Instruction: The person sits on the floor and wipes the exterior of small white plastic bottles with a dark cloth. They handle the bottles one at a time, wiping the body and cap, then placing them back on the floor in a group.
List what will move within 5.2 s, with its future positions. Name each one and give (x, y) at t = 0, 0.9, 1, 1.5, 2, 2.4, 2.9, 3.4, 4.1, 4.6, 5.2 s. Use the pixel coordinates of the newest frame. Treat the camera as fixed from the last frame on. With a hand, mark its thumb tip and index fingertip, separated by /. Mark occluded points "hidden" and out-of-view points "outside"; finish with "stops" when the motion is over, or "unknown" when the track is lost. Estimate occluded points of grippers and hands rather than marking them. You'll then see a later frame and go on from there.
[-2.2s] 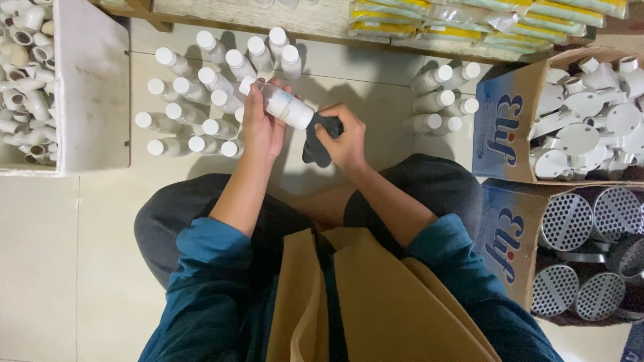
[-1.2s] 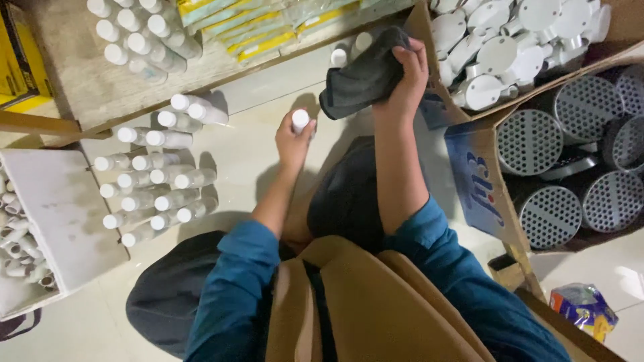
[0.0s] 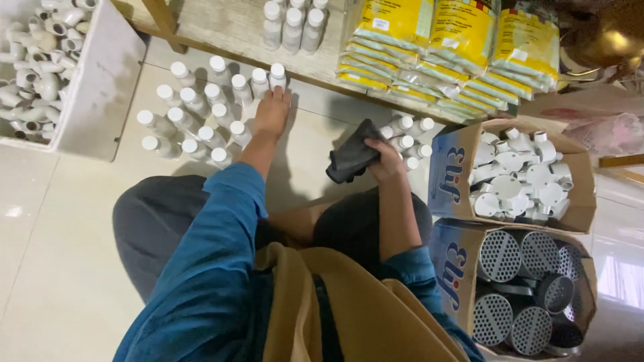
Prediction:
dark cloth: (354, 153) (306, 182) (299, 180) (274, 150) (284, 144) (281, 167) (272, 160) (273, 165) (271, 177) (271, 163) (264, 157)
small white plastic bottle: hidden (256, 148) (257, 148) (258, 158) (262, 179) (263, 161) (257, 172) (255, 167) (247, 163) stops
left hand: (279, 106)/(285, 95) (262, 155)/(255, 133) (268, 158)/(263, 137) (271, 163)/(265, 141) (269, 163)/(266, 143) (267, 156)/(259, 137) (244, 141)/(263, 137) (241, 139)/(252, 135) (232, 135)/(242, 132) (242, 137)/(257, 131) (245, 141)/(250, 144)
right hand: (366, 139)/(365, 131) (303, 167)/(313, 156) (297, 170)/(300, 153) (271, 159)/(261, 141) (259, 183)/(251, 167) (279, 165)/(273, 151) (268, 160)/(263, 152) (259, 195)/(253, 174) (255, 206)/(253, 193) (271, 164)/(259, 155) (273, 159)/(254, 144)

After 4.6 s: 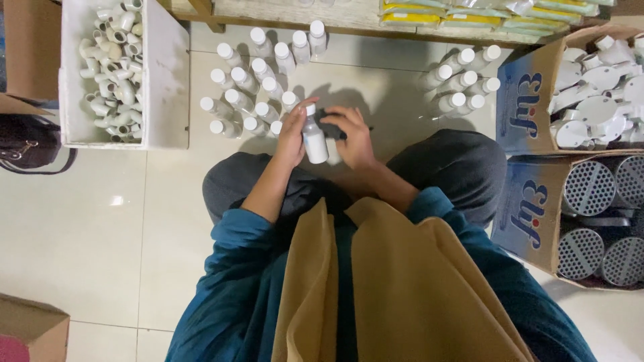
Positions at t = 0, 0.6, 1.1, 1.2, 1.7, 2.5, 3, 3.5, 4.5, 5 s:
dark cloth: (333, 127) (327, 122) (335, 156) (341, 139) (327, 124) (336, 147) (335, 138) (325, 159) (347, 158) (447, 101)
small white plastic bottle: (314, 136) (309, 134) (300, 125) (304, 126) (310, 133) (302, 122) (301, 117) (303, 114) (320, 117) (421, 71)
left hand: (302, 106)/(314, 96) (303, 109)/(307, 111) (277, 100)/(292, 90) (286, 102)/(299, 91) (297, 106)/(309, 101) (273, 98)/(292, 95) (276, 98)/(287, 93) (275, 97)/(287, 89) (305, 96)/(314, 90) (434, 77)/(430, 60)
right hand: (333, 127)/(322, 121) (334, 123)/(317, 111) (338, 160)/(325, 155) (341, 142)/(332, 135) (331, 120)/(316, 113) (336, 138)/(336, 122) (335, 134)/(326, 125) (322, 147)/(324, 135) (341, 157)/(339, 143) (471, 93)/(466, 82)

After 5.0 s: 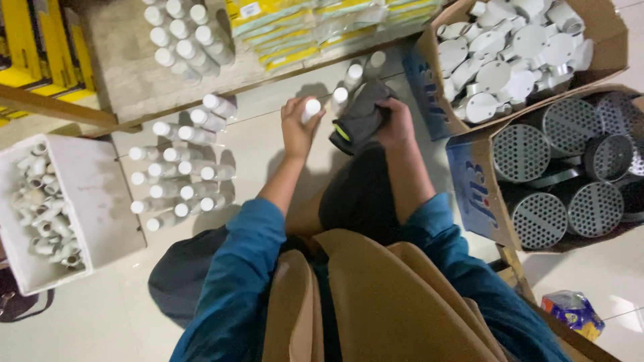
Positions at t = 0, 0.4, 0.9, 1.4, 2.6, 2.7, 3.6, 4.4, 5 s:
dark cloth: (360, 119) (353, 111) (351, 115) (340, 127) (267, 200) (261, 200) (251, 184) (252, 189) (293, 186)
small white plastic bottle: (310, 111) (331, 77) (333, 87) stops
small white plastic bottle: (219, 106) (219, 106) (219, 106) (222, 111) (248, 193) (248, 193) (253, 186) (263, 193) (255, 190)
left hand: (325, 112)/(314, 98) (343, 76)/(331, 64) (308, 81)/(303, 72) (216, 110)/(213, 102) (238, 184)/(227, 171) (237, 182)/(232, 169) (260, 186)/(251, 177) (279, 200)/(271, 188) (265, 190)/(255, 180)
right hand: (377, 105)/(371, 94) (364, 99)/(369, 88) (358, 100)/(365, 89) (339, 112)/(341, 97) (261, 193)/(256, 182) (256, 194)/(251, 183) (245, 194)/(238, 189) (253, 190)/(237, 186) (273, 171)/(269, 157)

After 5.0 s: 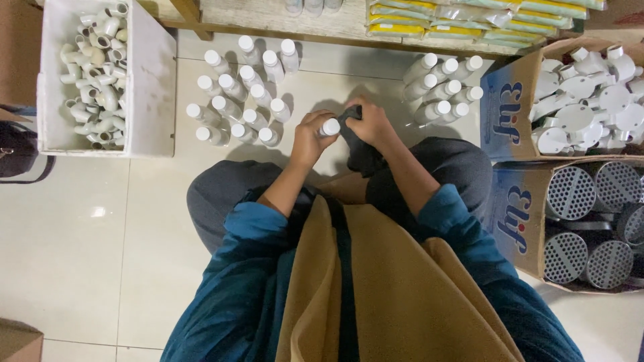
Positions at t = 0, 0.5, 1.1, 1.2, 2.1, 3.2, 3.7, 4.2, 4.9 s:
dark cloth: (358, 141) (344, 133) (348, 116) (342, 121) (340, 132) (335, 167) (340, 146) (335, 152) (338, 141)
small white plastic bottle: (328, 129) (321, 125) (322, 134) (324, 134) (319, 134) (315, 126) (316, 129) (313, 125) (308, 120)
left hand: (340, 132)/(336, 118) (335, 129)/(332, 119) (310, 109)/(326, 109) (312, 108)/(324, 104) (319, 114)/(317, 116) (317, 121)/(307, 118) (321, 121)/(315, 119) (310, 114)/(310, 113) (309, 109)/(297, 119)
right hand: (347, 119)/(346, 105) (333, 128)/(334, 110) (327, 132)/(320, 129) (335, 119)/(330, 119) (339, 125)/(329, 118) (330, 153)/(331, 139) (343, 122)/(350, 114) (343, 125)/(348, 122) (339, 125)/(346, 117)

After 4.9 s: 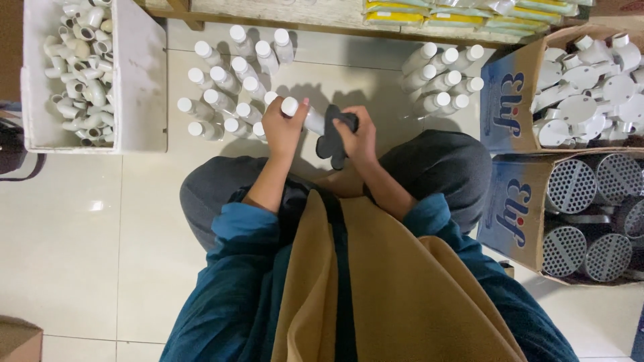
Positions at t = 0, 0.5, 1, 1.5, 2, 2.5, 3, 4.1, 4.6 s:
dark cloth: (335, 136) (334, 140) (338, 137) (338, 130) (339, 136) (339, 143) (316, 162) (325, 158) (442, 127)
small white plastic bottle: (304, 115) (305, 114) (305, 112) (307, 109) (301, 113) (298, 117) (303, 115) (306, 118) (339, 116)
left hand: (304, 103)/(292, 113) (305, 104)/(293, 114) (302, 99)/(288, 113) (298, 97)/(290, 110) (287, 93)/(292, 94) (278, 98)/(295, 95) (281, 98)/(296, 93) (293, 102)/(299, 97) (346, 113)/(336, 100)
right hand: (335, 119)/(343, 111) (334, 117)/(338, 109) (340, 117)/(345, 110) (332, 127)/(335, 119) (331, 136)/(328, 131) (325, 146)/(317, 148) (328, 139)/(330, 130) (329, 136)/(332, 129) (456, 143)/(457, 102)

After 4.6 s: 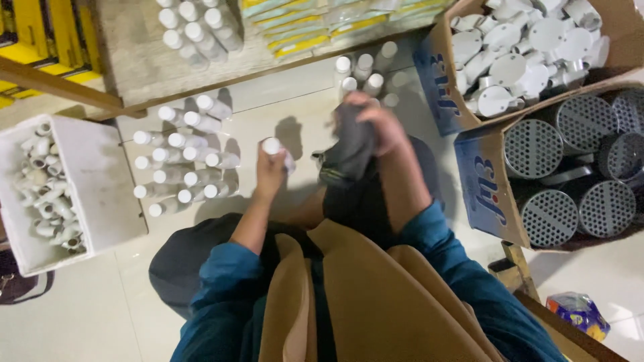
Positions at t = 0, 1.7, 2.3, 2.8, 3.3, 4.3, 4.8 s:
dark cloth: (348, 147) (412, 123) (339, 152) (305, 166) (304, 161) (273, 156) (270, 158)
small white plastic bottle: (279, 154) hidden (415, 104) stops
small white plastic bottle: (222, 160) (222, 160) (222, 160) (233, 161) (254, 155) (264, 169) (262, 164)
left hand: (284, 149)/(271, 140) (382, 104)/(387, 104) (235, 175)/(224, 162) (240, 166)/(232, 154) (252, 156)/(228, 148) (274, 159)/(265, 154) (275, 162)/(255, 157)
right hand: (367, 157)/(354, 119) (447, 86)/(433, 72) (336, 128)/(326, 119) (302, 151)/(301, 150) (290, 143)/(299, 139) (278, 159)/(262, 164) (282, 160)/(258, 169)

